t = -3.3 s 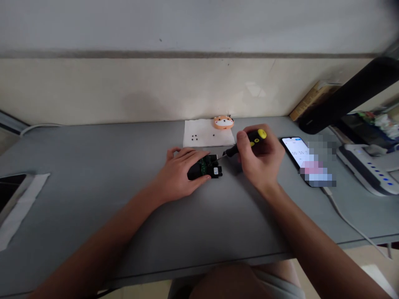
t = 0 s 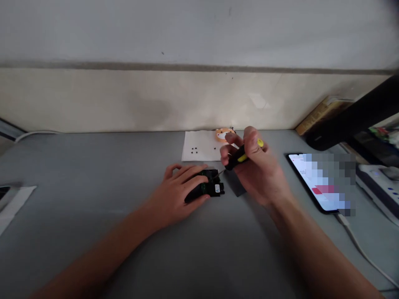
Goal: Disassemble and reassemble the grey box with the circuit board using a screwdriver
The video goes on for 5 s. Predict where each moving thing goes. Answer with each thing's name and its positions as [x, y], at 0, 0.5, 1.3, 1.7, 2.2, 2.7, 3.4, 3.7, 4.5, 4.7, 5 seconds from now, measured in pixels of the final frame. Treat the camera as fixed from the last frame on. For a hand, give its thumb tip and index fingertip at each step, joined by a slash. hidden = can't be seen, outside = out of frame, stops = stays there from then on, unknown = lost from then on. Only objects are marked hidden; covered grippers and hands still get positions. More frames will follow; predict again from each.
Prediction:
black and yellow screwdriver: [237, 159] [238, 159] [238, 159] [241, 161] [239, 159] [239, 161] [244, 159] [248, 144] [238, 153] [236, 156] [235, 157]
small black screw: [214, 149] [214, 149] [214, 149] [214, 149] [214, 149] [214, 149] [214, 149] [214, 149] [198, 161] [193, 168] [194, 171]
left hand: [207, 191]/[208, 184] [206, 191]/[208, 183] [206, 191]/[208, 183] [205, 191]/[208, 183] [206, 191]/[208, 183] [206, 191]/[208, 183] [204, 191]/[209, 183] [204, 195]/[209, 183] [187, 169]/[193, 162] [189, 171]/[193, 166] [188, 171]/[191, 172]
right hand: [249, 130]/[247, 152] [249, 131]/[247, 154] [263, 124]/[239, 144] [255, 126]/[246, 147] [269, 118]/[248, 147] [253, 123]/[245, 144] [250, 128]/[236, 152] [245, 127]/[243, 146] [255, 128]/[235, 152] [252, 130]/[233, 155] [244, 130]/[232, 156]

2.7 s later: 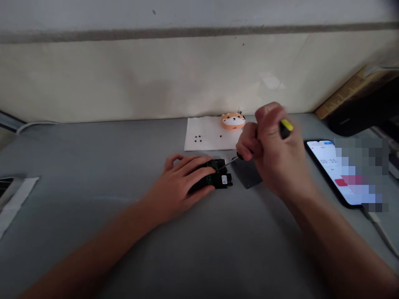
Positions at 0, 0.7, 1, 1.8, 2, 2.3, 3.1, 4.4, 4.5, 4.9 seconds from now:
black and yellow screwdriver: [254, 147] [259, 146] [263, 128] [252, 139] [249, 142] [247, 144] [235, 136] [230, 142] [229, 143] [208, 134]
small black screw: [221, 136] [221, 136] [221, 136] [202, 150] [197, 158] [197, 161] [193, 155] [194, 163] stops
left hand: [212, 183]/[214, 174] [210, 183]/[215, 174] [210, 187]/[215, 174] [191, 159]/[197, 151] [193, 161]/[197, 156] [192, 161]/[195, 162] [168, 154]/[177, 142] [185, 161]/[193, 164] [186, 162]/[194, 166] [187, 164]/[195, 166]
right hand: [279, 93]/[261, 126] [271, 103]/[248, 138] [262, 104]/[256, 131] [280, 102]/[247, 138] [274, 105]/[244, 142] [262, 106]/[243, 143] [232, 122]/[238, 128] [220, 133]/[231, 138] [219, 136]/[230, 139] [192, 130]/[205, 137]

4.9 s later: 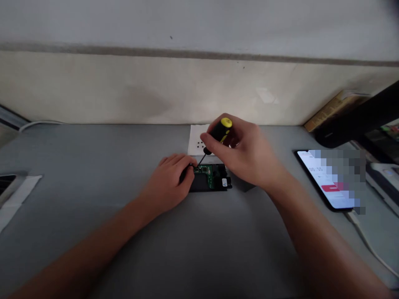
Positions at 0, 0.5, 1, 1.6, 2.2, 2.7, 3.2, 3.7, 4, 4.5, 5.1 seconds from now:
black and yellow screwdriver: [214, 140] [210, 141] [214, 139] [222, 145] [213, 146] [222, 150] [213, 143] [224, 140] [215, 139] [240, 129] [264, 168]
grey box cover with red lettering: [247, 182] [247, 182] [247, 182] [247, 182] [247, 182] [247, 182] [247, 182] [247, 182] [247, 182] [247, 182] [260, 174]
left hand: [191, 167]/[197, 169] [189, 168]/[198, 168] [189, 168]/[198, 168] [190, 168]/[197, 168] [190, 168]/[197, 169] [190, 167]/[197, 169] [191, 168]/[198, 168] [191, 167]/[198, 169] [190, 167]/[198, 168] [193, 171]/[198, 171] [193, 193]/[201, 157]
right hand: [201, 137]/[212, 143] [194, 123]/[204, 129] [211, 110]/[223, 131] [211, 113]/[225, 135] [216, 114]/[217, 129] [228, 108]/[227, 132] [216, 120]/[214, 132] [253, 98]/[218, 126] [227, 109]/[221, 127] [231, 112]/[230, 121] [259, 192]/[245, 161]

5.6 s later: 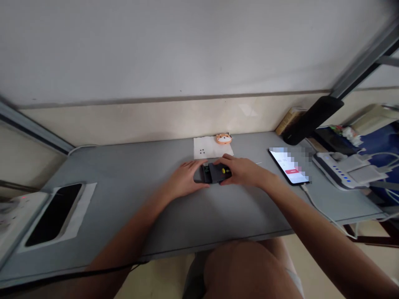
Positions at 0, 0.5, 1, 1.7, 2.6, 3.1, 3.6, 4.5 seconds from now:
black and yellow screwdriver: [222, 169] [241, 145] [225, 148] [232, 153] [230, 155] [230, 153] [222, 151] [247, 153]
grey box base with circuit board: [208, 173] [216, 177] [218, 175] [215, 168] stops
grey box cover with red lettering: [219, 172] [217, 171] [217, 168] [215, 160] stops
small black screw: [204, 152] [204, 152] [204, 152] [205, 165] [203, 167] hidden hidden hidden
small black screw: [203, 149] [203, 149] [203, 149] [203, 149] [203, 149] [203, 149] [203, 151] [224, 162]
left hand: [207, 185]/[208, 162] [208, 185]/[208, 167] [206, 177]/[207, 171] [204, 168]/[203, 160] [203, 168]/[205, 163] [201, 167]/[204, 168] [201, 168]/[205, 169] [211, 166]/[217, 168]
right hand: [221, 185]/[211, 167] [234, 135]/[229, 144] [230, 138]/[224, 148] [241, 136]/[236, 149] [238, 141]/[233, 152] [240, 139]/[234, 150] [226, 143]/[221, 150] [256, 139]/[257, 150]

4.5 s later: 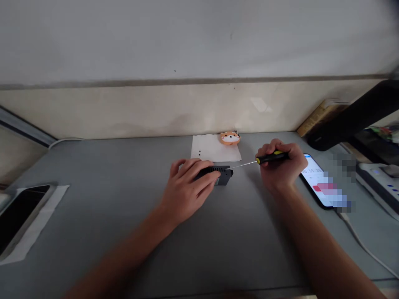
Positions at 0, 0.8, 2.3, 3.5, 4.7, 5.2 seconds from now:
black and yellow screwdriver: [263, 159] [262, 154] [237, 150] [248, 154] [235, 164] [229, 156]
grey box cover with red lettering: [215, 169] [217, 168] [212, 168] [214, 180] stops
small black screw: [199, 150] [199, 150] [208, 146] [210, 153] [198, 171] hidden
left hand: [211, 175]/[218, 177] [213, 178]/[228, 176] [198, 177]/[200, 169] [196, 171]/[199, 182] [188, 171]/[200, 171] [183, 171]/[199, 166]
right hand: [279, 139]/[278, 155] [276, 141]/[274, 150] [248, 141]/[238, 148] [262, 147]/[261, 154] [249, 155]/[244, 161] [237, 147]/[231, 155]

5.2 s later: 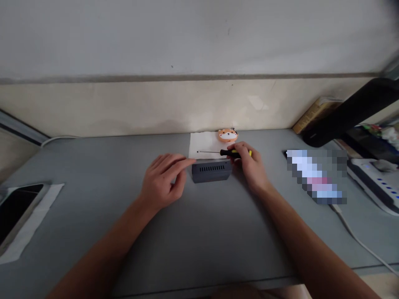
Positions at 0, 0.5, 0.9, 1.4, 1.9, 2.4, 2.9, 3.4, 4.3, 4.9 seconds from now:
black and yellow screwdriver: [227, 153] [235, 148] [250, 154] [248, 154] [247, 155] [249, 153] [253, 151] [254, 150] [258, 180] [259, 178]
grey box base with circuit board: [211, 168] [207, 168] [204, 169] [205, 170] [205, 170] [206, 170] [202, 167] [216, 169] [213, 176] [214, 178]
grey box cover with red lettering: [211, 175] [208, 175] [207, 175] [209, 175] [209, 176] [210, 176] [202, 174] [216, 176] [213, 171] [214, 173]
small black screw: [198, 152] [204, 146] [214, 163] hidden hidden hidden hidden hidden hidden hidden
left hand: [181, 168]/[197, 163] [188, 172]/[200, 170] [194, 177]/[209, 170] [200, 175]/[212, 164] [200, 175]/[213, 163] [200, 176]/[215, 166] [179, 166]/[186, 165] [197, 176]/[203, 167] [197, 168]/[201, 163] [197, 169]/[202, 162]
right hand: [235, 144]/[228, 151] [248, 137]/[239, 145] [261, 137]/[260, 148] [258, 139]/[257, 149] [258, 140]/[256, 149] [261, 140]/[260, 148] [265, 137]/[265, 145] [266, 136]/[265, 145] [250, 165]/[259, 190] [255, 162]/[257, 186]

